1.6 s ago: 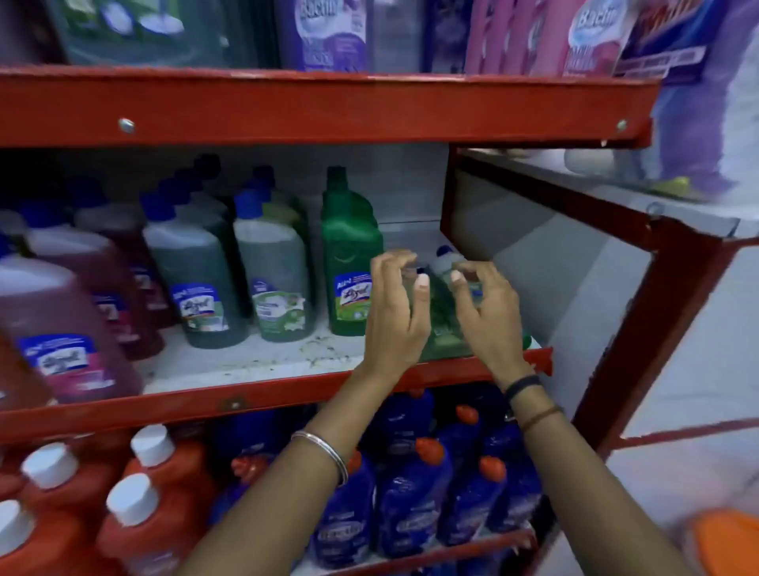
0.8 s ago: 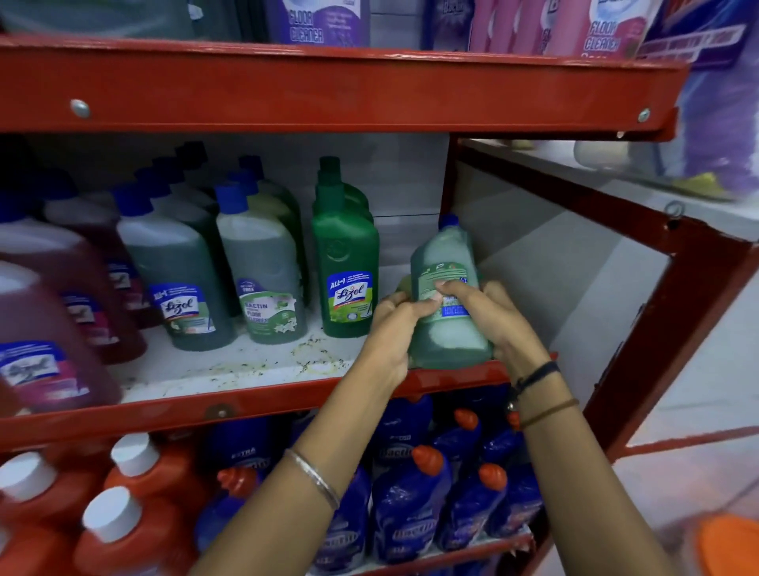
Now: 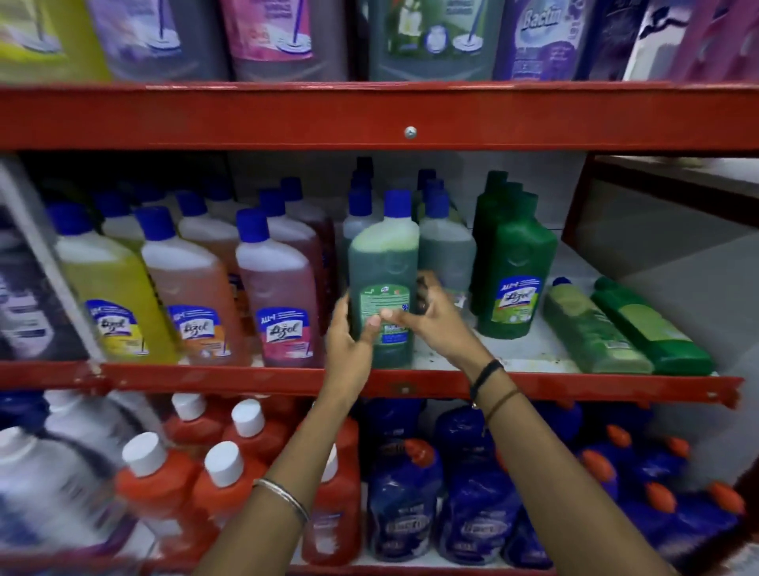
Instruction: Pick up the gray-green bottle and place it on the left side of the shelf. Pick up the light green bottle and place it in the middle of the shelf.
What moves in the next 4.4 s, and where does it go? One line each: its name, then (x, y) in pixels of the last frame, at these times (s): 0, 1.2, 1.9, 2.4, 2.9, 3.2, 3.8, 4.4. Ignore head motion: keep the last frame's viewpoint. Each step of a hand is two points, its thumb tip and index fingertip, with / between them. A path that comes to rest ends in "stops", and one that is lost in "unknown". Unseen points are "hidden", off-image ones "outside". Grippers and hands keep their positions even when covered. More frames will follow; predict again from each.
gray-green Lizol bottle with blue cap: (384, 285) (367, 283) stops
light green Bactin bottle with blue cap: (593, 330) (593, 330) (593, 330) (580, 327) (584, 313) (506, 293) (451, 290) (450, 281)
left hand: (381, 314)/(360, 289) (377, 344)/(331, 301) (494, 293)/(486, 270) (602, 322)/(566, 323) (597, 325)/(593, 311) (512, 336)/(497, 290) (450, 332)/(426, 299) (468, 335)/(429, 303)
right hand: (379, 316)/(399, 281) (378, 301)/(377, 282) (543, 305)/(546, 309) (620, 316)/(616, 318) (606, 304)/(592, 302) (527, 312)/(523, 274) (461, 312)/(472, 287) (435, 303)/(459, 277)

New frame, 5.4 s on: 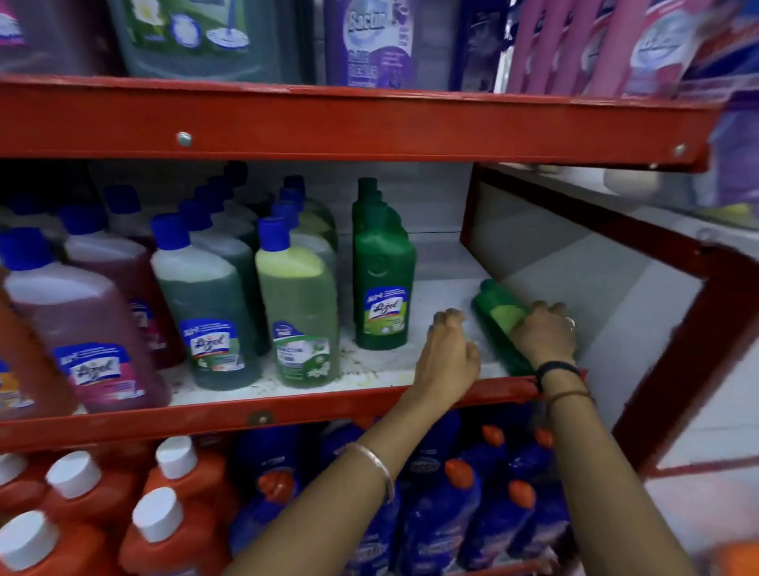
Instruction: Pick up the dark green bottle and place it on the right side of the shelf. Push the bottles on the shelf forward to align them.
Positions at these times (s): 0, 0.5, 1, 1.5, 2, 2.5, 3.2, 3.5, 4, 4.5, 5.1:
dark green Lizol bottle with green cap: (508, 324) (499, 314) (398, 299) (390, 304) (396, 304) (393, 304) (396, 312) stops
left hand: (471, 344)/(463, 321) (491, 328)/(459, 312) (384, 352)/(364, 307) (387, 364)/(371, 353) (374, 379)/(359, 319) (366, 380)/(353, 324) (361, 403)/(354, 326) (279, 391)/(264, 323) (290, 414)/(260, 332) (226, 412)/(207, 340) (202, 391)/(163, 322)
right hand: (523, 325)/(541, 320) (501, 318)/(499, 320) (401, 338)/(415, 299) (371, 334)/(393, 326) (412, 329)/(414, 302) (421, 321)/(412, 301) (428, 338)/(413, 344) (357, 388)/(342, 336) (342, 381)/(345, 327) (311, 399)/(310, 379) (238, 384)/(258, 334)

